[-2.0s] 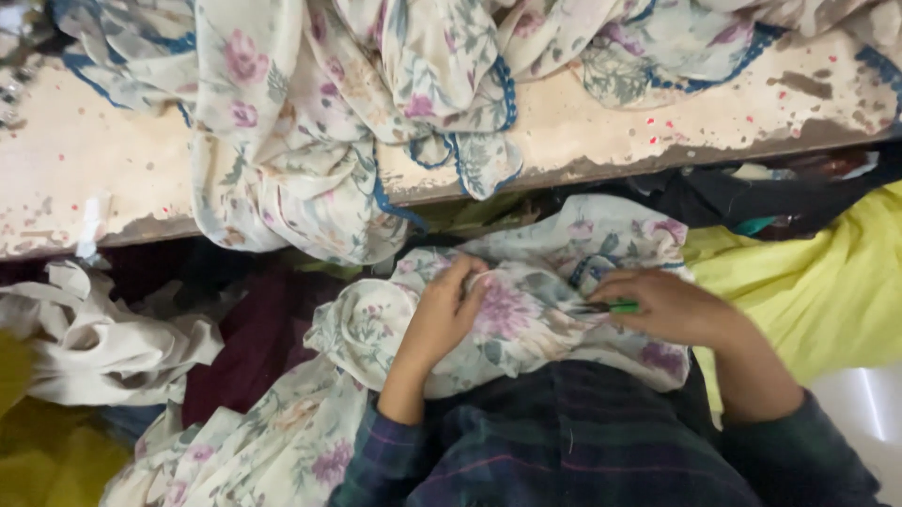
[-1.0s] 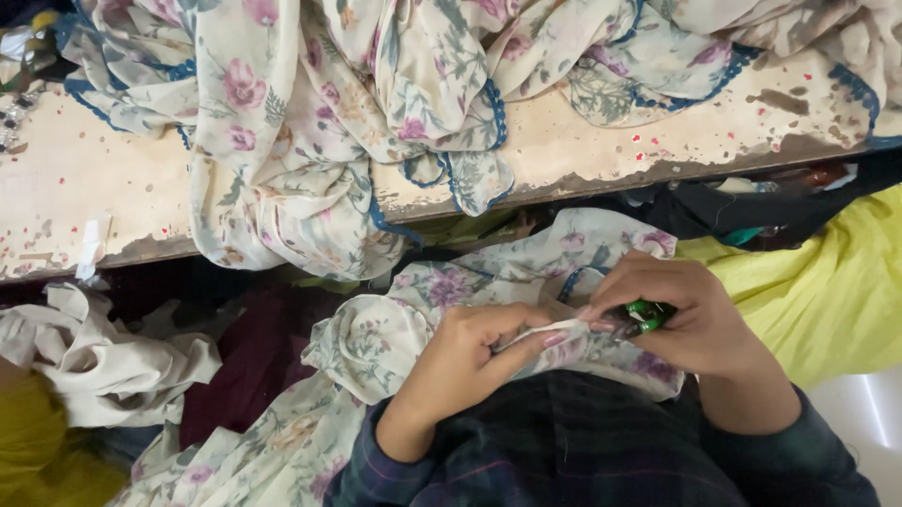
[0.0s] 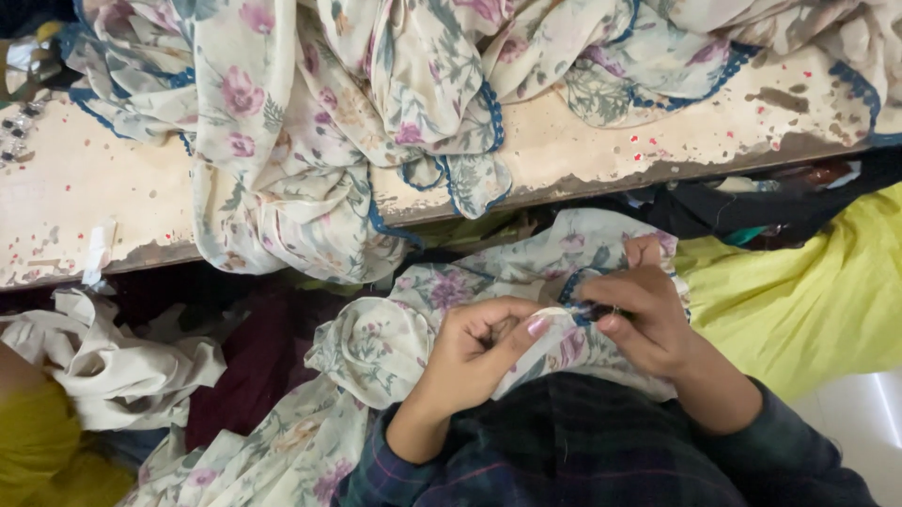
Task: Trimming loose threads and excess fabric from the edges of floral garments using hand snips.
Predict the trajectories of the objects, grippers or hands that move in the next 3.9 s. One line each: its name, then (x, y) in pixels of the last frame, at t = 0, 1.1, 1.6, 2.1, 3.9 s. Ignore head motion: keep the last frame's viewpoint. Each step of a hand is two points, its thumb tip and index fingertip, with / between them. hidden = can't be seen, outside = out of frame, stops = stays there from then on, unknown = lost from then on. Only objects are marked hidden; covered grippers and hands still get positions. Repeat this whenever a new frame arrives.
green-handled thread snips: (598, 311) outside (561, 11) (472, 198) hidden
floral garment with blue trim: (521, 293) hidden (265, 421) stops
floral garment with blue trim: hidden outside (447, 170) (419, 235) (542, 326)
right hand: (604, 316)/(577, 289) outside (461, 210)/(455, 190) (431, 221)/(443, 125) (884, 306)/outside

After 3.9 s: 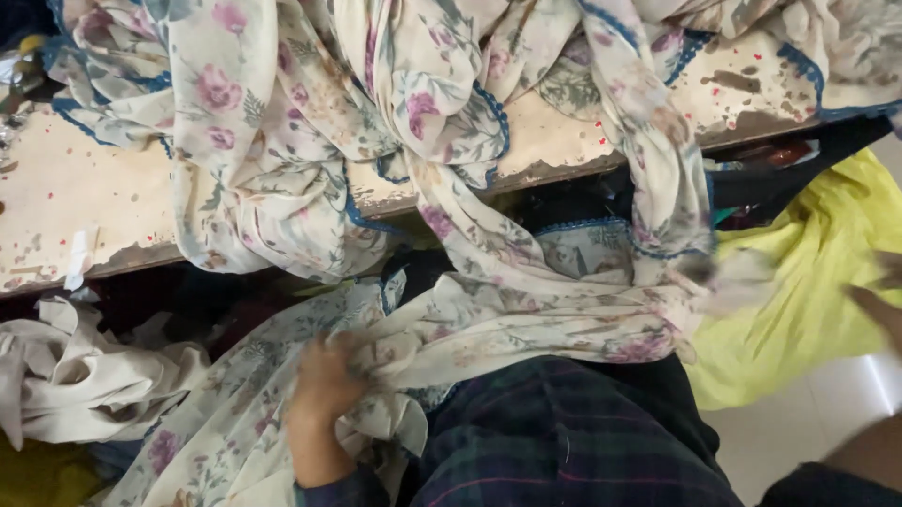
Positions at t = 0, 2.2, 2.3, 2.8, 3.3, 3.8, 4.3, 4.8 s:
green-handled thread snips: hidden (709, 279) (628, 285) (643, 272) (639, 273) (609, 311) stops
floral garment with blue trim: (521, 317) (523, 296) (530, 298) (552, 288) (553, 285) (549, 278) stops
left hand: (365, 384)/(366, 335) (434, 350)/(438, 330) (476, 323)/(482, 306) (527, 301)/(532, 292) (561, 299)/(571, 307) (564, 305)/(567, 334) (562, 303)/(539, 342) (566, 305)/(544, 344)
right hand: (848, 284)/(877, 258) (702, 291)/(688, 268) (617, 289)/(606, 268) (625, 280)/(619, 265) (621, 292)/(610, 269) (599, 317)/(607, 304) (602, 315)/(615, 309) (603, 313)/(615, 313)

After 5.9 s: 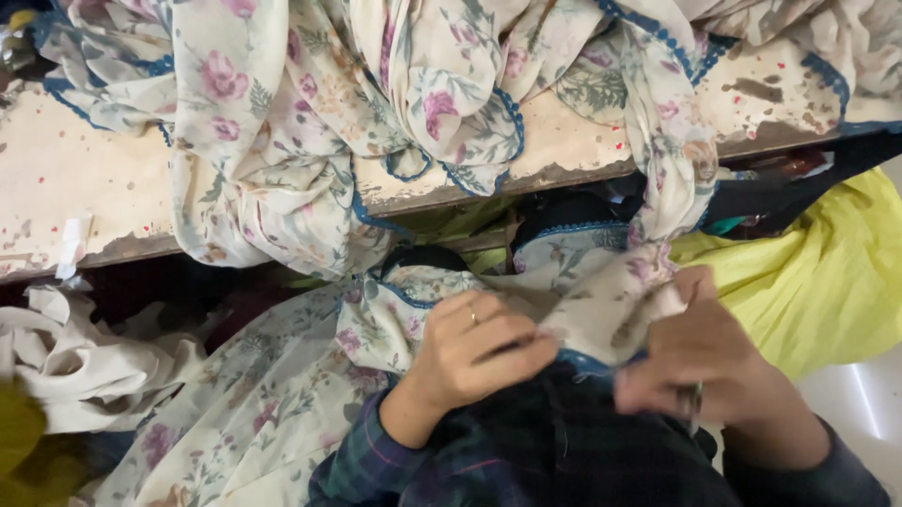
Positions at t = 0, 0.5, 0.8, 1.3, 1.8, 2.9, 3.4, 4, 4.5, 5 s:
green-handled thread snips: (692, 401) (623, 346) (616, 353) (634, 371) (634, 331) (647, 356) (589, 325) (587, 355) (665, 355) (656, 262)
floral garment with blue trim: (557, 299) (554, 301) (552, 302) (555, 297) (541, 305) (534, 304) (503, 311) (504, 311) (491, 359) (538, 324)
left hand: (561, 338)/(556, 346) (551, 342)/(550, 373) (554, 346)/(552, 375) (559, 369)/(546, 343) (513, 316)/(514, 335) (508, 341)/(505, 342) (520, 387)/(520, 403) (524, 394)/(526, 408) (382, 455)/(412, 433) (515, 298)/(513, 262)
right hand: (626, 383)/(652, 384) (598, 353)/(605, 327) (599, 368)/(596, 333) (603, 357)/(593, 328) (595, 313)/(586, 301) (595, 354)/(592, 338) (567, 354)/(544, 324) (569, 362)/(571, 369) (640, 390)/(658, 380) (625, 269)/(645, 253)

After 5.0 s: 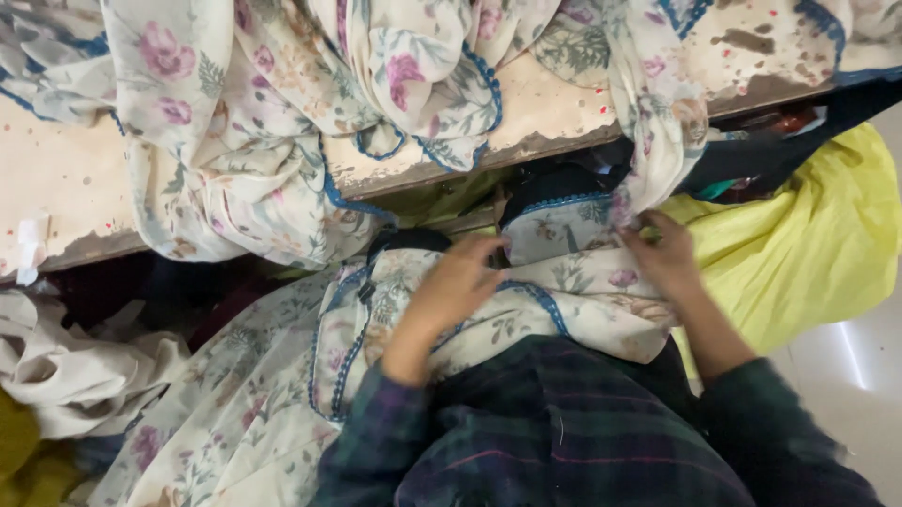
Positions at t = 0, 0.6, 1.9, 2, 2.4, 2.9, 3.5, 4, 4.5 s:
green-handled thread snips: (647, 234) (641, 261) (569, 271) (566, 279) (592, 276) (540, 309) (600, 304) (590, 293) (563, 326)
floral garment with blue trim: (528, 303) (498, 279) (504, 284) (503, 284) (506, 277) (493, 269) (501, 272) (495, 288) (494, 289)
left hand: (503, 278)/(500, 242) (375, 343)/(384, 304) (489, 295)/(496, 287) (497, 293)/(497, 289) (504, 291)/(514, 303) (510, 291)/(524, 300) (519, 327)/(514, 311) (519, 354)/(510, 373) (515, 354)/(513, 371)
right hand: (615, 242)/(635, 225) (614, 281)/(601, 243) (530, 309)/(519, 262) (531, 300)/(525, 266) (564, 296)/(555, 249) (540, 318)/(540, 289) (554, 316)/(550, 305) (567, 312)/(545, 302) (558, 342)/(543, 331)

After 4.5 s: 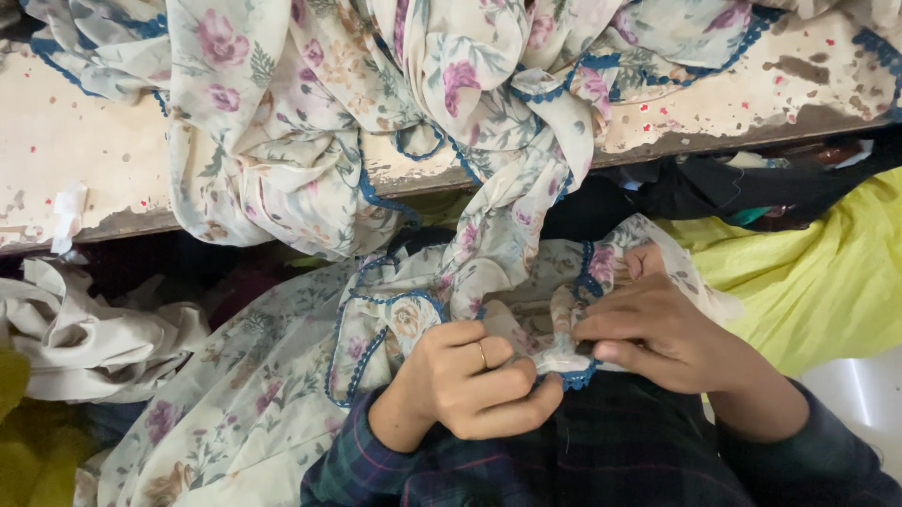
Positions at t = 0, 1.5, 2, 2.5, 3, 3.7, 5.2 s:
green-handled thread snips: (599, 345) (630, 290) (623, 359) (660, 390) (614, 333) hidden (628, 271)
left hand: (555, 372)/(550, 387) (559, 367)/(531, 355) (558, 381)/(547, 399) (537, 365)/(532, 389) (546, 357)/(535, 388) (473, 268)/(465, 268) (490, 332)/(486, 317)
right hand: (596, 362)/(576, 347) (604, 319)/(577, 278) (573, 380)/(557, 350) (598, 398)/(615, 385) (603, 344)/(584, 329) (644, 267)/(652, 241) (611, 281)/(625, 276)

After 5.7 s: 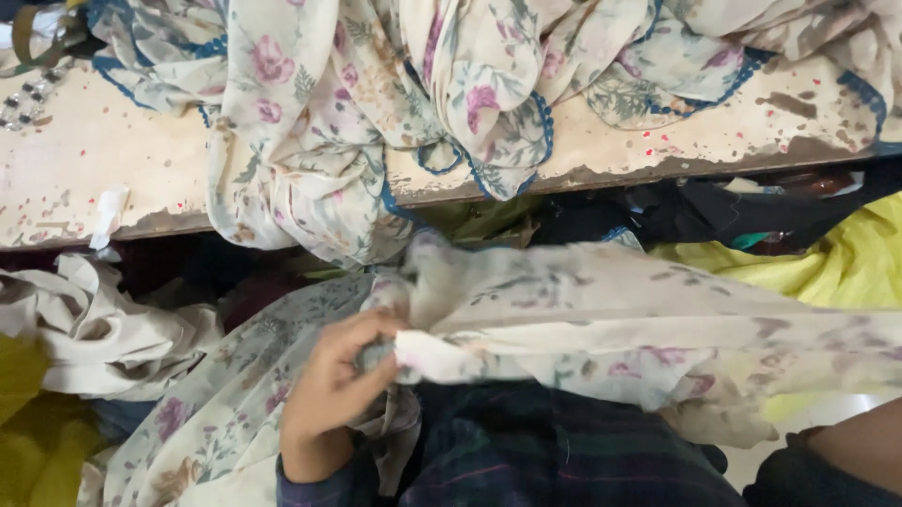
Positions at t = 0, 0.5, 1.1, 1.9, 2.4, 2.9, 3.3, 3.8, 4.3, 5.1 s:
green-handled thread snips: hidden hidden (593, 292) (733, 239) (640, 281) (556, 320) (606, 309) (572, 314) (689, 293) (604, 318)
floral garment with blue trim: (564, 331) (565, 321) (529, 318) (556, 316) (546, 308) (537, 294) (537, 296) (540, 298) (550, 315) (542, 298)
left hand: (410, 353)/(421, 340) (422, 329)/(415, 348) (514, 326)/(483, 267) (464, 342)/(476, 340) (529, 339)/(542, 337) (539, 340)/(538, 334) (542, 341)/(536, 345) (465, 314)/(479, 314) (371, 316)/(380, 328) (540, 346)/(523, 342)

